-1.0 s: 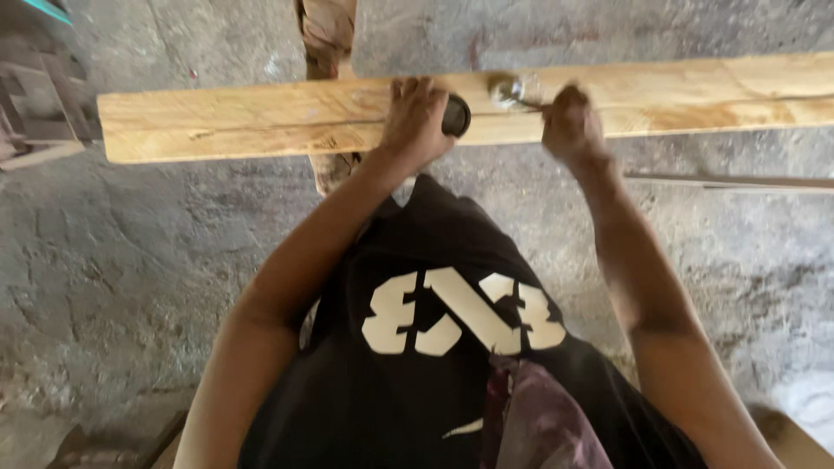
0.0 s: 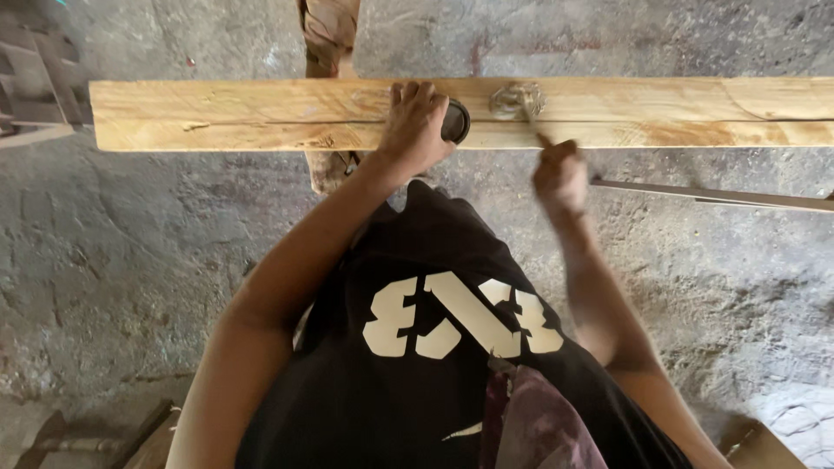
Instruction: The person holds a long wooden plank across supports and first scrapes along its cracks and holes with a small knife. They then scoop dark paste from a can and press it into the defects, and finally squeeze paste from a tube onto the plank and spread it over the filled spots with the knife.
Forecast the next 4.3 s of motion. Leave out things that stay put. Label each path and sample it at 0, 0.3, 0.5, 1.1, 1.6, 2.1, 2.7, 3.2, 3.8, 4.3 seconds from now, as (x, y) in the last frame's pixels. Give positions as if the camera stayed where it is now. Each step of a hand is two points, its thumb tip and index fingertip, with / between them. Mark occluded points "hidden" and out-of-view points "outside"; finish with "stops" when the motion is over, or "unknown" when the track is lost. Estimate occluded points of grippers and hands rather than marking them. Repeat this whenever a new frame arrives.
small dark-handled knife: (541, 138) (527, 140) (535, 135) (536, 129) (560, 116) (562, 127) (590, 138) (344, 163) (90, 142) outside
small open can of dark paste: (452, 121) (450, 121) (449, 119) (445, 116) (441, 116) (426, 112) (313, 159) (157, 259) (4, 261) outside
left hand: (448, 142)/(443, 108) (445, 143)/(439, 105) (444, 140)/(438, 104) (442, 139)/(432, 106) (441, 148)/(439, 75) (428, 136)/(428, 63) (323, 181)/(266, 122) (171, 270)/(89, 254) (23, 265)/outside outside
right hand: (549, 147)/(541, 134) (532, 151)/(528, 135) (534, 147)/(535, 149) (553, 135)/(540, 122) (569, 130)/(559, 111) (576, 152)/(566, 129) (604, 163)/(596, 143) (344, 164)/(328, 152) (106, 146)/(91, 136) outside

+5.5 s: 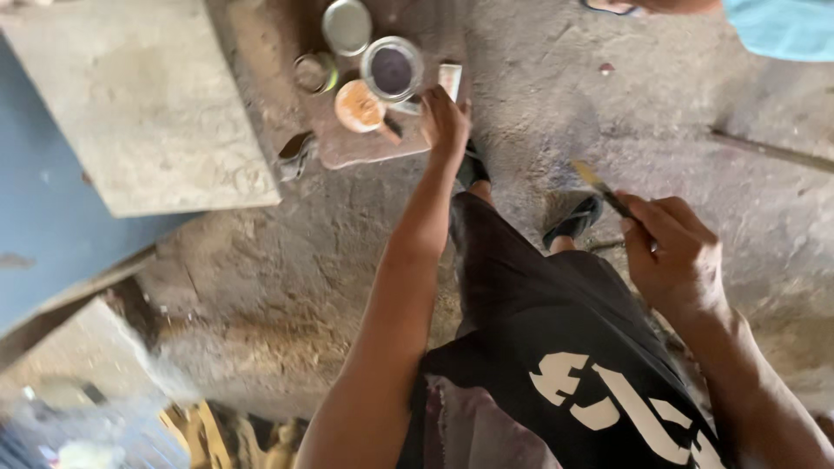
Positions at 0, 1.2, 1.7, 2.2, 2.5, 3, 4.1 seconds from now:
small dark-handled knife: (615, 202) outside outside outside outside outside outside
small white paste tube: (448, 82) outside outside outside outside outside outside
left hand: (469, 97)/(437, 86) outside outside outside outside outside outside
right hand: (632, 217)/(626, 193) outside outside outside outside outside outside

